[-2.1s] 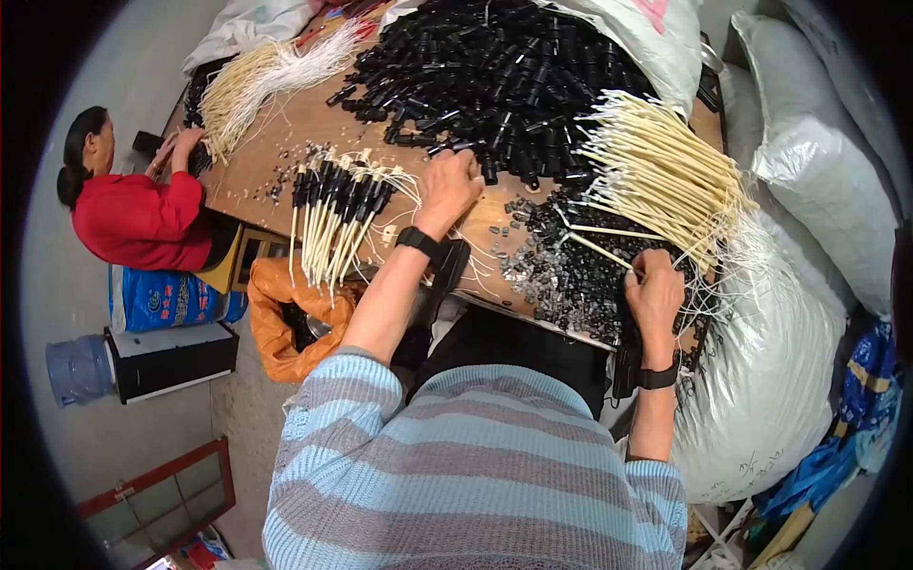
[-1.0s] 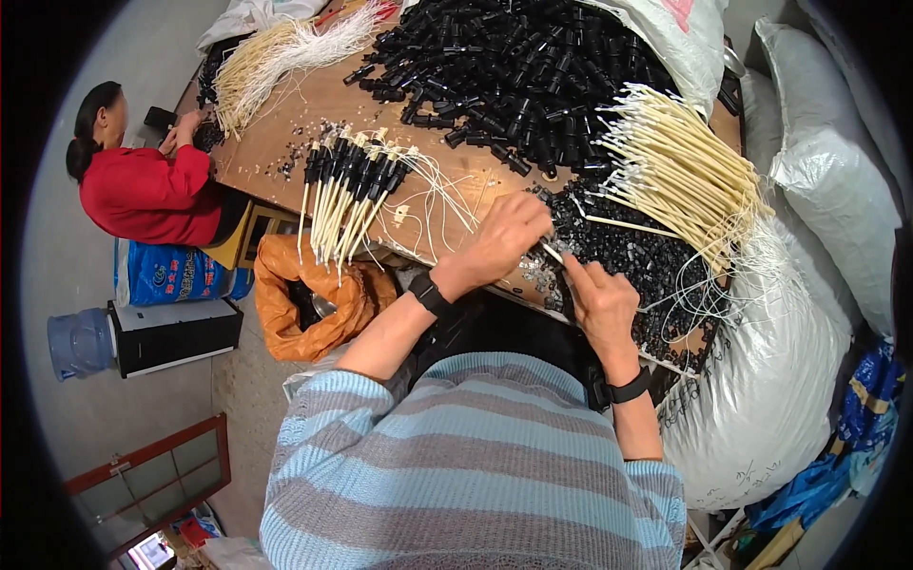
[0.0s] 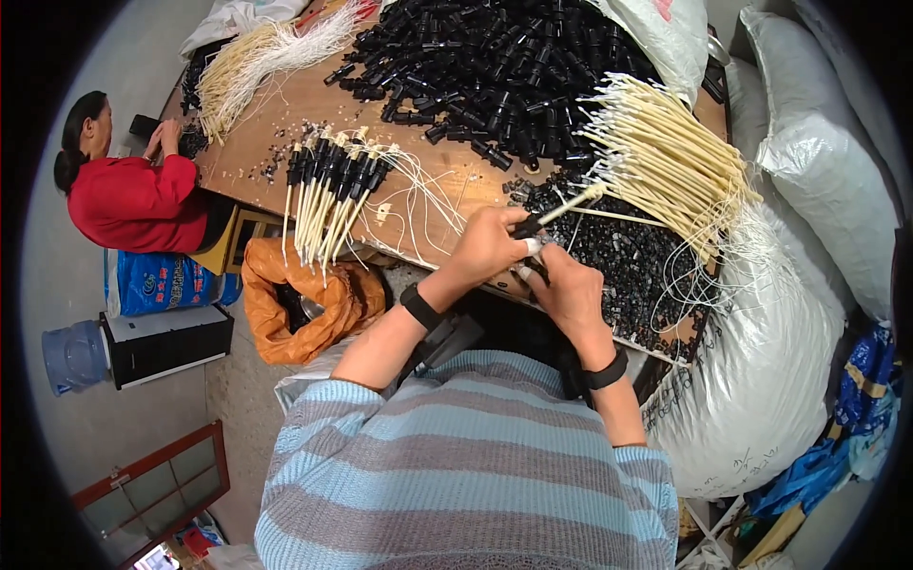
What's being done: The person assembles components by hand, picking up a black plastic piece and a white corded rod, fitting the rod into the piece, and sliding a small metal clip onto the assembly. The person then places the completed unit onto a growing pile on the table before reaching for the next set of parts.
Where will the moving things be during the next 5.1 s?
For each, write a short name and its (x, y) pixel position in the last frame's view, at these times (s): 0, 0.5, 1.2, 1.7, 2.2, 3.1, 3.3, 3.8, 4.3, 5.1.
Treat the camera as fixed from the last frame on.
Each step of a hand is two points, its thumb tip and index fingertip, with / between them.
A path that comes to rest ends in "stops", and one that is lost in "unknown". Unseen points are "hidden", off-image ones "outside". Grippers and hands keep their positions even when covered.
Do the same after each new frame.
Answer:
white corded rod: (549, 217) (530, 240) (506, 253) (507, 258) (508, 262) (513, 258) (522, 251) (512, 238) hidden hidden
black plastic tube piece: (525, 228) (515, 243) (521, 255) (521, 272) (538, 265) (538, 256) (534, 250) (538, 252) hidden hidden
small metal clip: hidden hidden hidden hidden (500, 206) (538, 240) (534, 241) hidden hidden hidden
left hand: (529, 242)/(534, 232) (497, 246)/(521, 234) (514, 251)/(522, 250) (501, 263)/(512, 265) (483, 211)/(512, 185) (525, 243)/(528, 232) (524, 242)/(523, 232) (525, 237)/(538, 217) (526, 257)/(542, 253) (477, 163)/(495, 147)
right hand: (528, 265)/(541, 255) (548, 261)/(546, 247) (539, 260)/(537, 244) (526, 279)/(519, 265) (551, 255)/(548, 258) (545, 255)/(545, 252) (545, 258)/(547, 252) (553, 252)/(556, 262) (546, 265)/(551, 254) (644, 232)/(644, 221)

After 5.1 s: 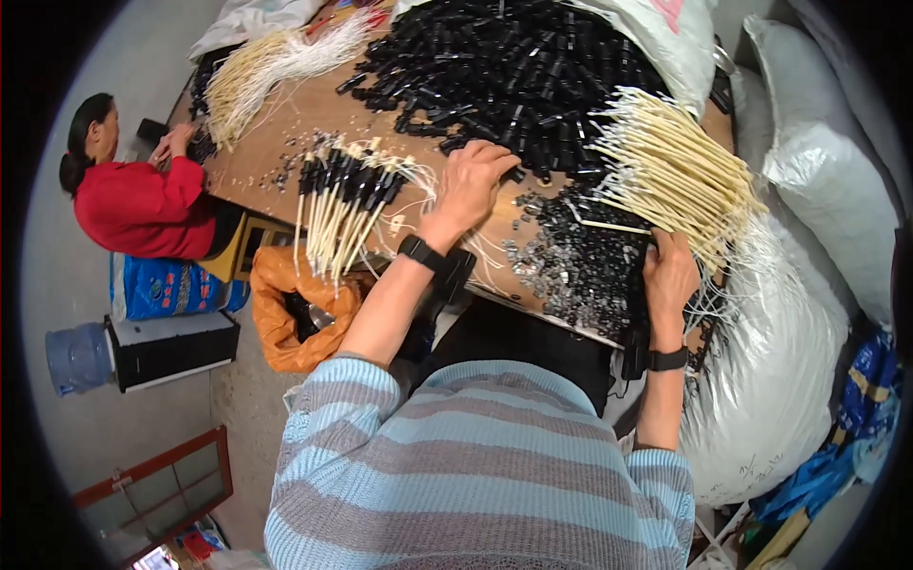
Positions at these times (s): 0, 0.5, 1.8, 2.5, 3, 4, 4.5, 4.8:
white corded rod: (626, 228) (628, 229) (601, 281) (532, 243) (507, 255) (517, 276) (531, 264) (540, 259)
black plastic tube piece: (508, 171) (512, 217) hidden (534, 242) (532, 254) (541, 286) (564, 268) (566, 263)
small metal clip: hidden hidden hidden hidden hidden hidden (510, 171) (536, 228)
left hand: (494, 175)/(512, 160) (503, 226)/(523, 201) (547, 268)/(575, 256) (539, 252)/(543, 240) (512, 259)/(537, 244) (533, 274)/(540, 277) (497, 182)/(506, 173) (526, 228)/(538, 222)
right hand: (656, 246)/(656, 235) (650, 239)/(648, 228) (597, 284)/(601, 249) (542, 284)/(548, 268) (563, 271)/(560, 259) (548, 284)/(541, 267) (577, 266)/(575, 259) (578, 262)/(577, 255)

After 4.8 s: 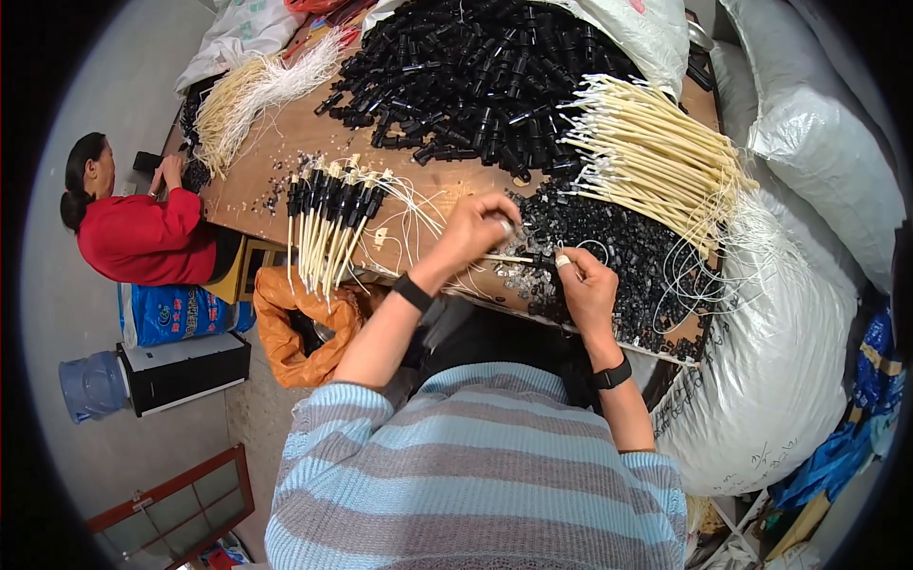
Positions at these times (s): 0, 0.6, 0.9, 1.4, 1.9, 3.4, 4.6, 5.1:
white corded rod: (519, 259) (515, 268) (508, 274) (483, 267) (474, 271) (311, 223) hidden hidden
black plastic tube piece: (546, 261) (538, 268) (542, 275) (531, 264) (518, 262) (307, 192) hidden hidden
white corded rod: hidden hidden hidden hidden hidden hidden (560, 221) (531, 269)
black plastic tube piece: hidden hidden hidden hidden hidden hidden (479, 201) (499, 253)
small metal clip: (515, 228) (541, 256) hidden hidden hidden hidden hidden hidden
left hand: (505, 230)/(516, 222) (526, 258)/(535, 251) (532, 277)/(555, 254) (518, 267)/(529, 249) (503, 268)/(507, 248) (308, 200)/(301, 186) (474, 207)/(478, 190) (479, 246)/(507, 244)
right hand: (560, 259)/(559, 252) (552, 268)/(548, 257) (573, 263)/(564, 247) (561, 283)/(545, 254) (542, 278)/(528, 250) (482, 284)/(476, 272) (586, 255)/(584, 239) (553, 282)/(540, 267)

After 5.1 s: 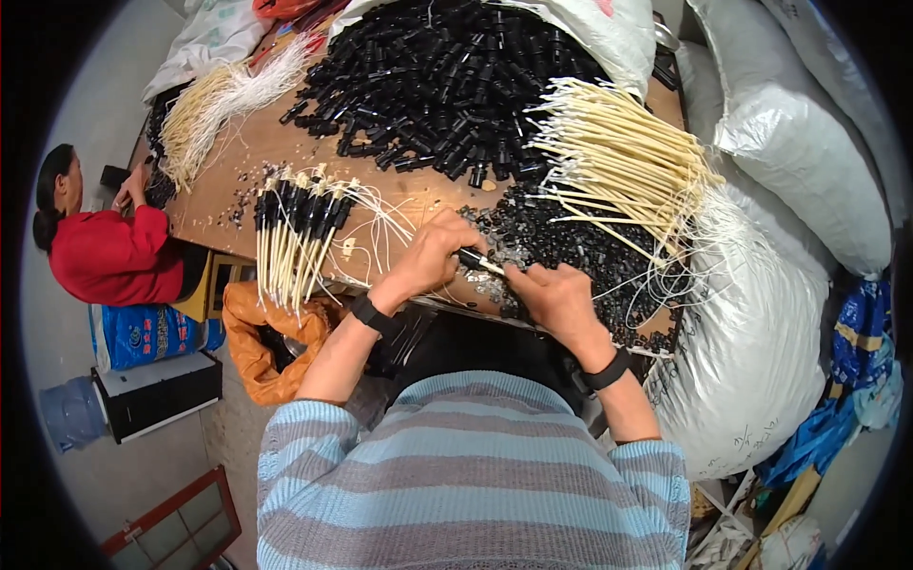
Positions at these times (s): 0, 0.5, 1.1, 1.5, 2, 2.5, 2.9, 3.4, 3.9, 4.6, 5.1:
white corded rod: (502, 272) (530, 261) (448, 231) (494, 247) (477, 267) (484, 273) (472, 280) (484, 269) (496, 257) (512, 266) (477, 266)
black plastic tube piece: (469, 258) (482, 254) (446, 231) (482, 253) (495, 268) (495, 275) (505, 280) (513, 262) (510, 256) (512, 264) (495, 256)
small metal clip: hidden hidden hidden hidden hidden hidden (462, 214) (512, 254) (514, 257) hidden hidden
left hand: (449, 252)/(477, 249) (478, 265)/(504, 242) (451, 241)/(452, 223) (475, 268)/(487, 246) (474, 273)/(499, 252) (481, 268)/(487, 267) (448, 222)/(461, 200) (500, 265)/(513, 252) (500, 249)/(507, 235) (506, 276)/(520, 256) (479, 261)/(488, 247)
right hand: (524, 284)/(511, 270) (571, 267)/(578, 232) (575, 264)/(579, 267) (509, 284)/(503, 270) (514, 274)/(512, 264) (511, 281)/(507, 266) (522, 275)/(520, 274) (524, 256)/(522, 255) (527, 262)/(527, 254) (540, 277)/(524, 252) (503, 269)/(509, 240)

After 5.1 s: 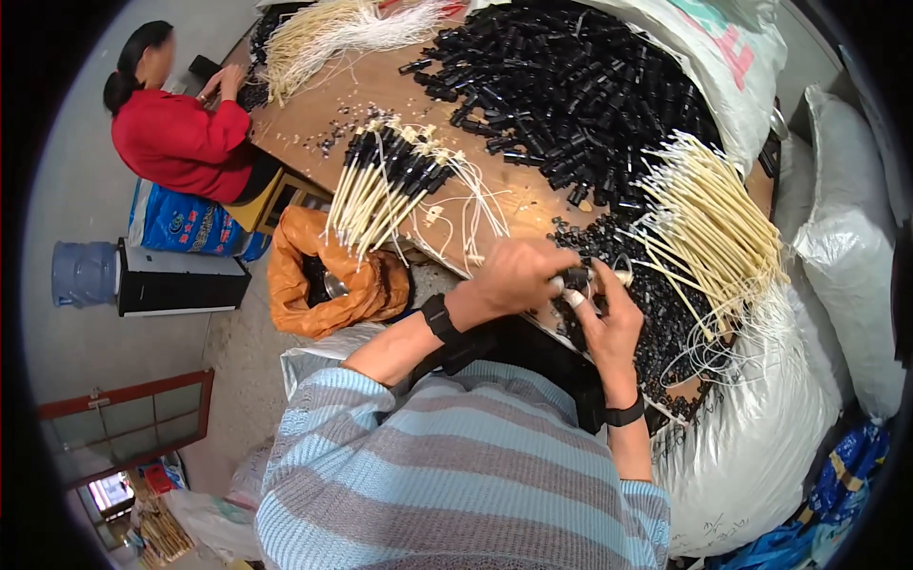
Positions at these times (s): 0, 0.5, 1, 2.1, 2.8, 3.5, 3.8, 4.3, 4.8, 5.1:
white corded rod: (553, 279) (368, 185) hidden hidden hidden hidden hidden hidden hidden hidden
black plastic tube piece: (573, 276) (394, 151) hidden hidden hidden hidden hidden hidden hidden hidden
white corded rod: (678, 294) (678, 294) (658, 298) (606, 276) (597, 281) (560, 252) (557, 273) (527, 272) (539, 276) (532, 283)
black plastic tube piece: hidden hidden (557, 190) (556, 236) (554, 237) (568, 247) (572, 270) (570, 281) (569, 280) (575, 305)
left hand: (556, 275)/(570, 265) (392, 153)/(381, 125) (542, 186)/(567, 180) (536, 242)/(561, 225) (539, 243)/(568, 234) (561, 256)/(562, 245) (560, 280)/(576, 259) (552, 283)/(579, 270) (565, 285)/(587, 268) (565, 290)/(578, 288)
right hand: (577, 291)/(592, 267) (576, 289)/(582, 274) (678, 320)/(685, 315) (616, 309)/(619, 298) (615, 323)/(616, 305) (594, 306)/(607, 304) (592, 299)/(594, 290) (591, 296)/(591, 286) (587, 298)/(587, 286) (587, 298)/(583, 288)

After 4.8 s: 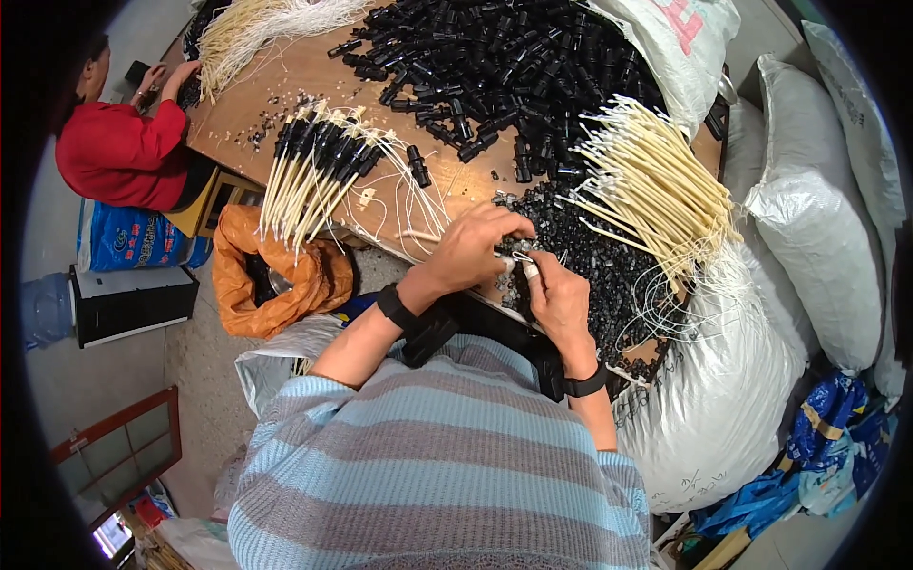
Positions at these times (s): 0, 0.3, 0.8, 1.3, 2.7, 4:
white corded rod: (478, 248) (470, 256) (500, 254) (482, 235) (301, 183) hidden
black plastic tube piece: (509, 249) (518, 275) (535, 266) (540, 257) (325, 137) hidden
black plastic tube piece: (418, 167) (418, 167) (418, 167) (418, 167) (418, 167) (511, 235)
small metal clip: hidden hidden (504, 178) (542, 249) hidden hidden
left hand: (506, 255)/(527, 235) (505, 260)/(519, 257) (490, 183)/(511, 167) (534, 246)/(561, 218) (325, 148)/(322, 128) (491, 229)/(519, 223)
right hand: (529, 266)/(528, 254) (529, 267)/(524, 257) (551, 264)/(549, 263) (543, 254)/(536, 253) (488, 237)/(485, 225) (543, 271)/(541, 251)

